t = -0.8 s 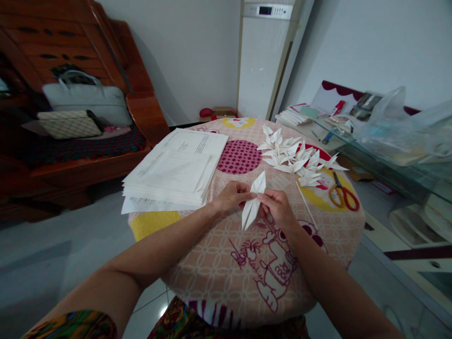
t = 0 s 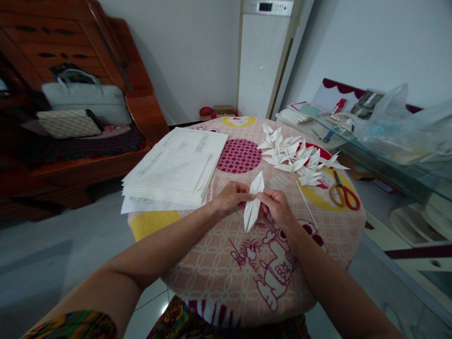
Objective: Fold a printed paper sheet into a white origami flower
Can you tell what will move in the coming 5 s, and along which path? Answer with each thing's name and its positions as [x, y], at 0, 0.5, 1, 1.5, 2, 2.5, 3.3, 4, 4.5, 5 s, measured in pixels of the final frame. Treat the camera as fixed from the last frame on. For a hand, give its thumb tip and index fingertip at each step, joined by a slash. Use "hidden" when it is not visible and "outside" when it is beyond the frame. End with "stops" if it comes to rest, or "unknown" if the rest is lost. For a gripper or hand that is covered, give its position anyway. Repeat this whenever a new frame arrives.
left hand: [259, 197]/[248, 202] [259, 198]/[247, 201] [260, 198]/[249, 201] [259, 197]/[251, 201] [256, 194]/[253, 190] [255, 194]/[249, 185] [256, 197]/[251, 188] [257, 197]/[251, 189] [257, 199]/[252, 187] [256, 198]/[252, 191]
right hand: [257, 194]/[264, 207] [256, 195]/[261, 207] [256, 194]/[262, 207] [256, 194]/[261, 206] [258, 193]/[260, 203] [258, 194]/[258, 197] [259, 193]/[264, 174] [259, 194]/[264, 177] [259, 194]/[263, 188] [261, 199]/[255, 195]

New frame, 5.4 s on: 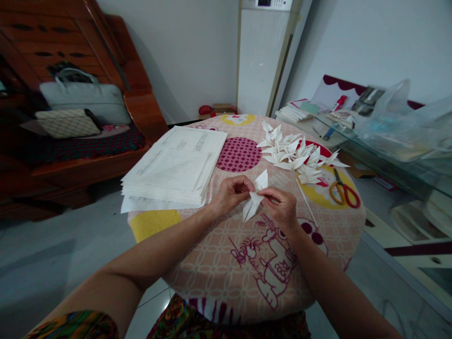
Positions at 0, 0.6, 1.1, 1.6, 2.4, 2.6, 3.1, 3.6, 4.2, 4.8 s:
left hand: [257, 196]/[252, 192] [257, 195]/[252, 192] [259, 194]/[252, 191] [258, 194]/[251, 190] [252, 191]/[251, 190] [255, 192]/[251, 189] [254, 191]/[245, 180] [255, 193]/[247, 181] [257, 198]/[252, 181] [256, 195]/[254, 180]
right hand: [262, 197]/[256, 195] [262, 198]/[256, 195] [258, 195]/[257, 193] [260, 194]/[257, 190] [263, 196]/[257, 194] [262, 196]/[256, 195] [266, 190]/[261, 184] [258, 191]/[258, 196] stops

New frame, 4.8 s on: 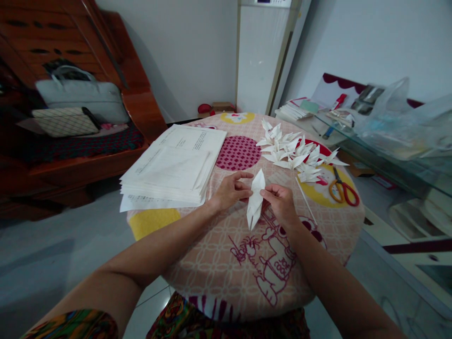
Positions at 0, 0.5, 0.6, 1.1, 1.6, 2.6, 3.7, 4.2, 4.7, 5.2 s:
white folded origami paper: [256, 198] [258, 192] [258, 190] [252, 183] [254, 190] [256, 202] stops
left hand: [256, 194]/[254, 179] [252, 189]/[254, 183] [253, 190]/[257, 186] [255, 187]/[249, 183] [256, 187]/[251, 185] [256, 191]/[252, 189] [255, 191]/[250, 183] stops
right hand: [258, 191]/[260, 196] [262, 188]/[263, 194] [261, 187]/[261, 192] [256, 193]/[250, 186] [257, 189]/[258, 190] [261, 192]/[260, 191] [262, 194]/[258, 197] stops

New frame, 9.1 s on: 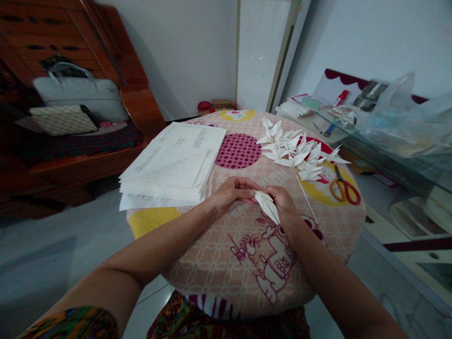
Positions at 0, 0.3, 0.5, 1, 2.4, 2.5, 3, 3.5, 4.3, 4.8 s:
white folded origami paper: [266, 205] [268, 205] [268, 205] [268, 209] [269, 209] [271, 211] [262, 193] [257, 188] [251, 193] [247, 202]
left hand: [258, 195]/[259, 190] [260, 194]/[258, 192] [261, 194]/[258, 193] [261, 201]/[262, 190] [260, 201]/[259, 195] [260, 202]/[259, 198] [255, 184]/[252, 187] [250, 184]/[253, 182] [250, 187]/[250, 184] [256, 185]/[253, 181]
right hand: [262, 192]/[264, 197] [262, 192]/[262, 199] [262, 192]/[264, 200] [263, 191]/[266, 198] [261, 191]/[267, 201] [261, 192]/[267, 202] [263, 187]/[259, 193] [259, 190]/[257, 193] [259, 190]/[258, 198] [260, 189]/[258, 191]

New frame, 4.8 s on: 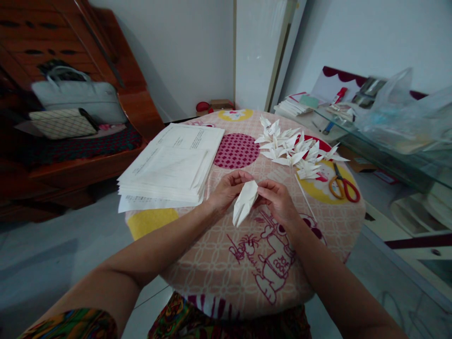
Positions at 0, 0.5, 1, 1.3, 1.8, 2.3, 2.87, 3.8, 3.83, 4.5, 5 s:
white folded origami paper: [245, 202] [256, 200] [252, 194] [251, 193] [253, 192] [254, 192] [256, 193] [249, 197] [249, 197] [249, 201] [250, 203]
left hand: [254, 185]/[250, 180] [255, 192]/[251, 191] [256, 186]/[251, 186] [255, 185]/[249, 185] [256, 185]/[250, 185] [257, 185]/[252, 186] [258, 190]/[255, 187] [256, 186]/[252, 186] [256, 186]/[252, 187] [258, 190]/[251, 179] [258, 189]/[254, 179]

